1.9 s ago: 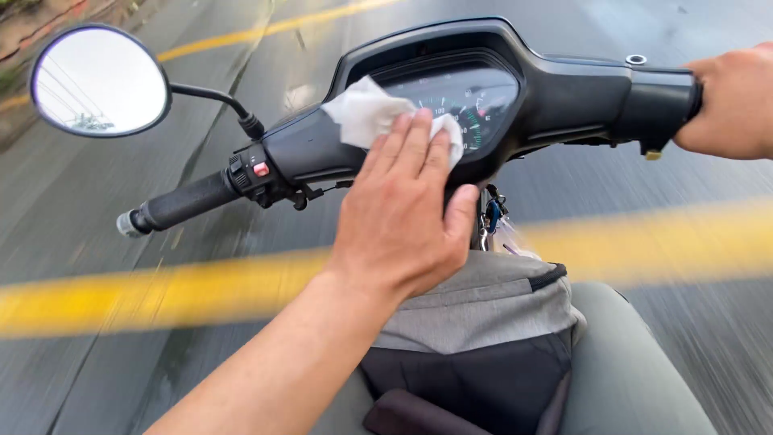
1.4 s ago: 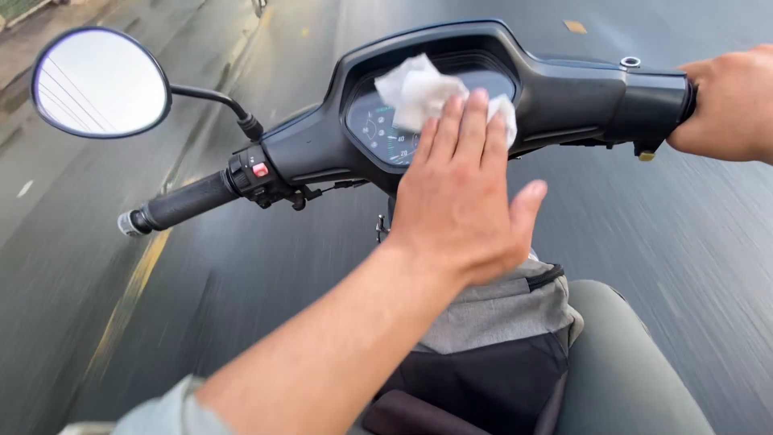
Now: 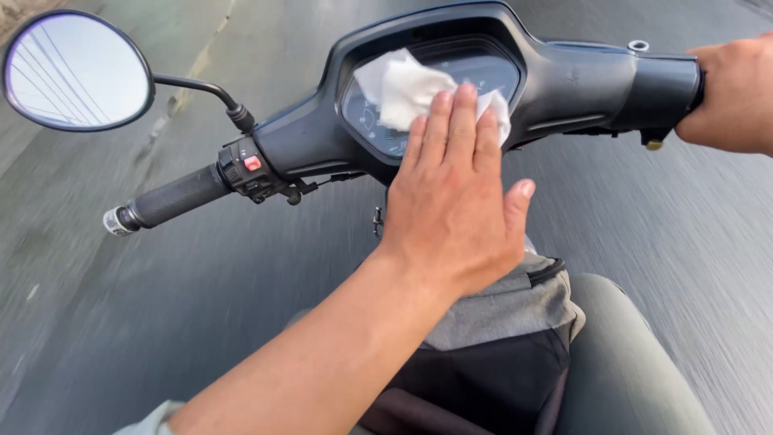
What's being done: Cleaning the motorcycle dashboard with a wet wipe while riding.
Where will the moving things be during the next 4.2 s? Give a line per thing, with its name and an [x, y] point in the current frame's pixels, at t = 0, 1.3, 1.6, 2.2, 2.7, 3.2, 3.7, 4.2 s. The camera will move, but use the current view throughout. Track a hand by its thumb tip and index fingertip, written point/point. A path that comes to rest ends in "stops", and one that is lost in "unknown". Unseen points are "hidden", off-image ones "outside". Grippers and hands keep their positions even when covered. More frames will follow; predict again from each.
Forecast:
white wet wipe: [417, 92] [362, 72] [419, 80] [430, 76] [415, 73] [372, 82] [375, 77] [394, 67]
left hand: [527, 185]/[481, 103] [393, 116]/[408, 98] [410, 67]/[421, 61] [443, 98]/[401, 122] [410, 92]/[390, 99] [360, 93]/[357, 91] [372, 86]/[364, 97] [393, 67]/[383, 91]
right hand: [686, 111]/[682, 89] [681, 109]/[680, 89] [685, 112]/[682, 87] [683, 108]/[677, 78] [691, 123]/[684, 91] [688, 125]/[672, 88] [703, 135]/[691, 104] [697, 128]/[684, 96]

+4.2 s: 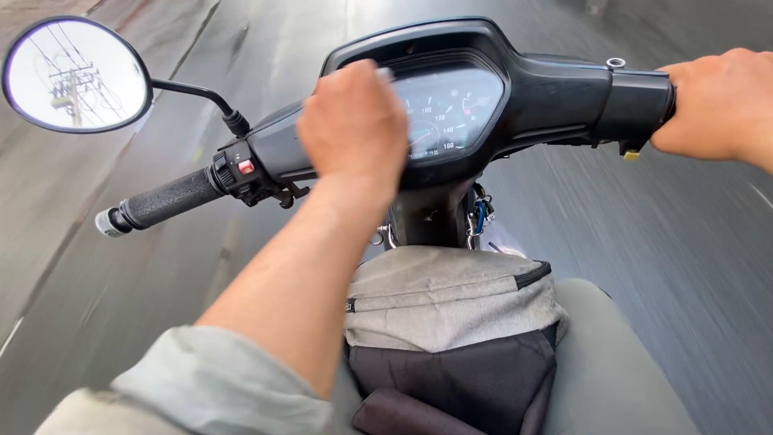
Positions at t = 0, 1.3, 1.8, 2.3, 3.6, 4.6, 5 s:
white wet wipe: [385, 75] [369, 75] [477, 125] [472, 139] [363, 92] [504, 93] [403, 94]
left hand: [384, 75]/[374, 97] [362, 104]/[358, 94] [449, 161]/[454, 148] [440, 170]/[444, 162] [360, 102]/[361, 99] [478, 118]/[478, 110] [392, 115]/[391, 108]

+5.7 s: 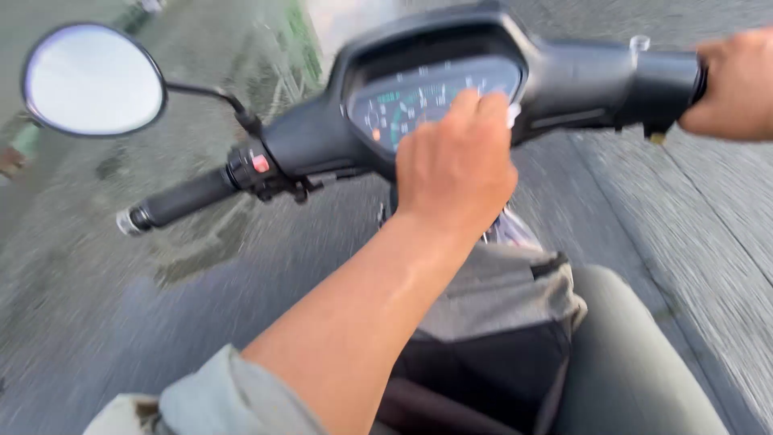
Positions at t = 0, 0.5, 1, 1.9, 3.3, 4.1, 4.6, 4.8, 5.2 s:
white wet wipe: [512, 115] [445, 46] [453, 67] [467, 107] [517, 59] [491, 85] [483, 86] [480, 87] [438, 93]
left hand: [494, 130]/[494, 129] [438, 65]/[431, 63] [402, 69]/[398, 62] [439, 134]/[441, 130] [496, 101]/[493, 86] [465, 120]/[466, 109] [481, 114]/[478, 101] [457, 124]/[457, 105] [413, 80]/[412, 68]
right hand: [679, 113]/[679, 80] [690, 99]/[692, 78] [690, 106]/[688, 65] [688, 114]/[673, 67] [685, 110]/[670, 62] [689, 109]/[676, 72] stops

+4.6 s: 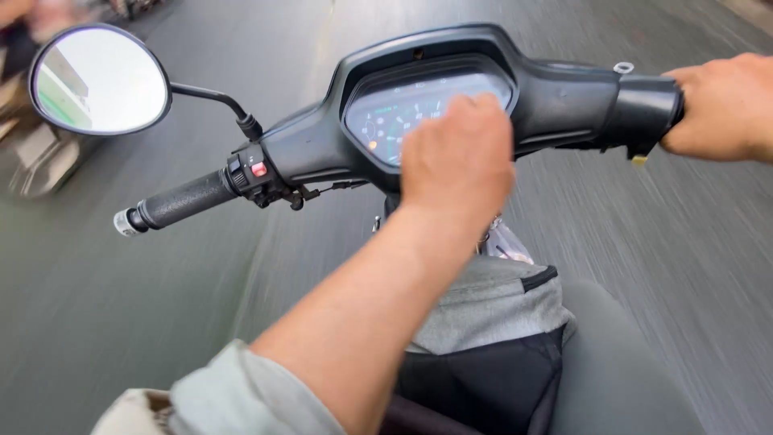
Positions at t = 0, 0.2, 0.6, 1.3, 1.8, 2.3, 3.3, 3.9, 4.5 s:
white wet wipe: [485, 117] [482, 117] [443, 122] [376, 129] [372, 131] [397, 204] [406, 199] [406, 202] [415, 200]
left hand: [482, 143]/[480, 130] [459, 151]/[460, 133] [418, 108]/[417, 97] [369, 141]/[364, 142] [363, 138]/[356, 139] [394, 198]/[401, 191] [397, 204]/[415, 193] [397, 202]/[413, 192] [406, 203]/[424, 196]
right hand: [675, 144]/[661, 109] [673, 140]/[657, 108] [673, 140]/[659, 110] [670, 141]/[653, 104] [662, 138]/[653, 108] [670, 144]/[669, 111] [668, 134]/[667, 107] [664, 132]/[658, 106] [682, 130]/[673, 101]

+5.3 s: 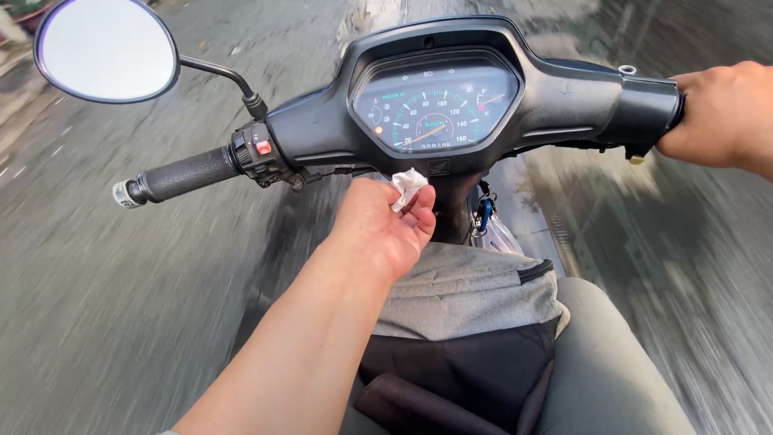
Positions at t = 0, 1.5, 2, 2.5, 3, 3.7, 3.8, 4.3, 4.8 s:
white wet wipe: [408, 186] [479, 183] [298, 151] [389, 182] [438, 206] [378, 101] [386, 100] [447, 72] [469, 119]
left hand: [398, 189]/[412, 178] [474, 189]/[494, 175] [294, 163]/[307, 145] [386, 181]/[400, 176] [433, 212]/[450, 202] [372, 116]/[364, 111] [380, 112]/[371, 105] [432, 100]/[428, 80] [448, 150]/[451, 131]
right hand: [664, 139]/[672, 110] [680, 137]/[684, 104] [664, 141]/[667, 108] [681, 134]/[695, 113] [684, 144]/[686, 114] [678, 139]/[668, 100] [677, 139]/[668, 98] [680, 142]/[673, 113] [679, 139]/[667, 107]

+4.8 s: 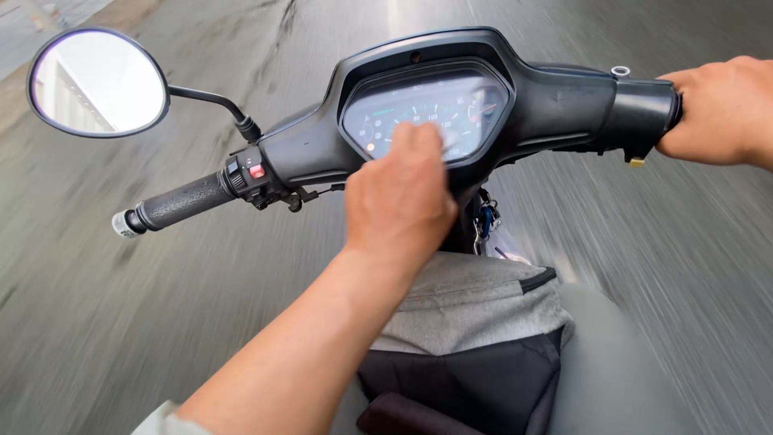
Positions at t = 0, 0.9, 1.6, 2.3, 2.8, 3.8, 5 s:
white wet wipe: [448, 140] [455, 158] [364, 119] [431, 97] [428, 193] [265, 214] [205, 136]
left hand: [429, 172]/[431, 153] [428, 189]/[437, 167] [360, 124]/[349, 106] [409, 124]/[416, 110] [409, 202]/[411, 196] [257, 210]/[256, 196] [201, 141]/[210, 144]
right hand: [672, 141]/[657, 109] [666, 145]/[654, 107] [669, 143]/[656, 110] [664, 142]/[652, 106] [667, 140]/[656, 112] [658, 142]/[649, 113] [666, 149]/[639, 106]

